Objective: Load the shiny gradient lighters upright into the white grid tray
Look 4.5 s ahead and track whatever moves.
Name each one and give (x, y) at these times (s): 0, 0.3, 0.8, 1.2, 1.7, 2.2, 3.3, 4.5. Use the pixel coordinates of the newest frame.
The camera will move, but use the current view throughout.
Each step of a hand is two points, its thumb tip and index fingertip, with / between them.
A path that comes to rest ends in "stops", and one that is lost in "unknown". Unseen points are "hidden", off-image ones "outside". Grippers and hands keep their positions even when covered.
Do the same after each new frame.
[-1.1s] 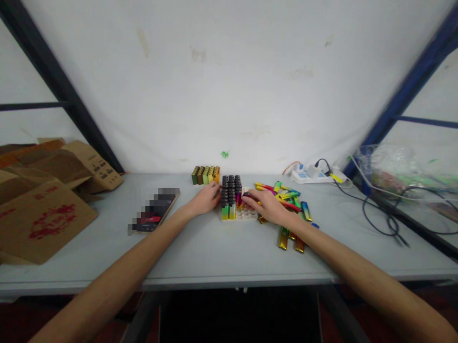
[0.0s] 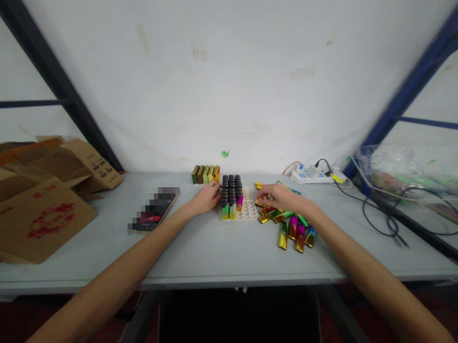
red-gold gradient lighter: hidden hidden (267, 186) (270, 177) (261, 184) (272, 184) (248, 199) (240, 205)
right hand: (258, 203)/(258, 203) (267, 212)/(263, 206) (263, 189)/(257, 189) (261, 184)/(261, 184) (257, 189)/(253, 190) (261, 182)/(271, 195) (241, 204)/(248, 207) (264, 205)/(262, 203)

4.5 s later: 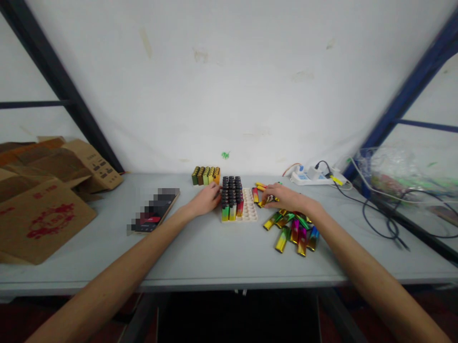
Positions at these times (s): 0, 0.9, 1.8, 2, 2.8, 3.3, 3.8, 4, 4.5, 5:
silver-gold gradient lighter: (264, 201) (262, 188) (264, 188) (262, 187) (245, 209) (240, 211) (240, 212) (237, 211) (237, 212) (245, 211)
right hand: (264, 207)/(263, 205) (260, 187)/(258, 190) (258, 185)/(268, 197) (254, 185)/(263, 196) (242, 210)/(251, 213) (238, 214)/(247, 217) (240, 223)/(249, 222) (237, 223)/(246, 222) (240, 223)/(248, 223) (244, 222)/(255, 219)

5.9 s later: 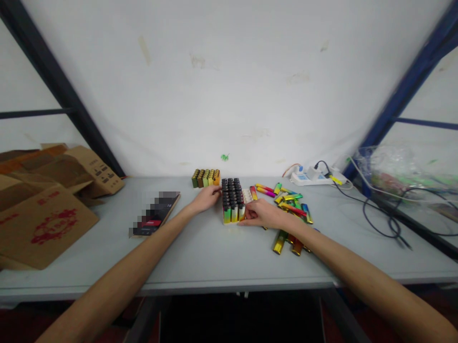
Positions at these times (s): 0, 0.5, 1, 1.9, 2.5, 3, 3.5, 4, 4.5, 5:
right hand: (240, 225)/(252, 220) (240, 225)/(251, 220) (240, 225)/(251, 220) (247, 225)/(245, 204) (245, 224)/(245, 208) (243, 227)/(246, 212) (242, 226)/(246, 213) (255, 196)/(253, 197) (264, 189)/(263, 189) (264, 184)/(264, 179)

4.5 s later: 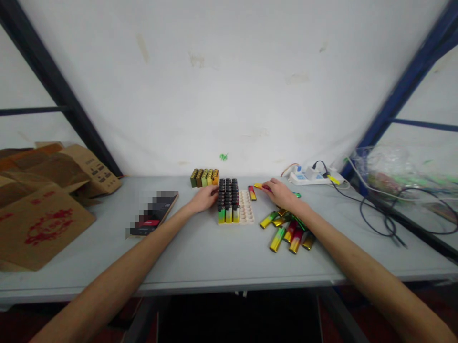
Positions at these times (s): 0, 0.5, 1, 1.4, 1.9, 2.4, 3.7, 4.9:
magenta-gold gradient lighter: (267, 191) (264, 185) (266, 181) (270, 186) (265, 185) (250, 184) (243, 187) (241, 184)
right hand: (263, 189)/(262, 189) (263, 183)/(263, 179) (262, 179)/(262, 184) (260, 183)/(270, 193) (256, 184)/(259, 192) (249, 187)/(246, 186) (243, 191)/(240, 190) (247, 192)/(242, 187)

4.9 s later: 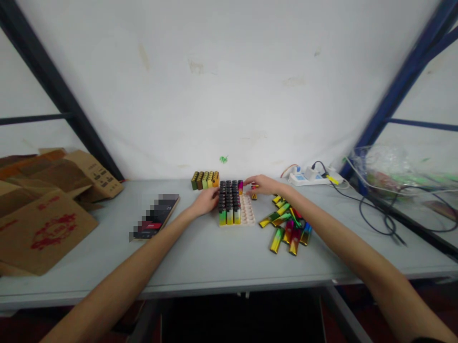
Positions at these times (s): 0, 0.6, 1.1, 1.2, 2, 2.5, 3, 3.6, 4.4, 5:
red-gold gradient lighter: (254, 192) (259, 193) (256, 188) (256, 186) (259, 186) (247, 190) (246, 192) (244, 189) stops
right hand: (247, 194)/(243, 189) (256, 195)/(251, 182) (253, 188)/(252, 189) (252, 186)/(252, 190) (251, 185)/(255, 193) (249, 188)/(249, 193) (245, 194)/(242, 195) (240, 189)/(243, 190) (241, 190)/(245, 191) (265, 192)/(265, 186)

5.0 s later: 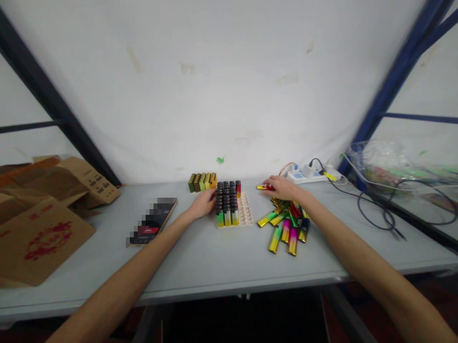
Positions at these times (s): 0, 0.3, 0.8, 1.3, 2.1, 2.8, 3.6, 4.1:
red-gold gradient lighter: (266, 188) (265, 188) (263, 182) (257, 182) (262, 187) (253, 186) (241, 193) (239, 193)
right hand: (263, 191)/(263, 185) (261, 188)/(261, 188) (257, 180)/(256, 178) (251, 182)/(252, 190) (258, 180)/(262, 191) (248, 183)/(247, 186) (239, 192)/(241, 194) (249, 190)/(252, 188)

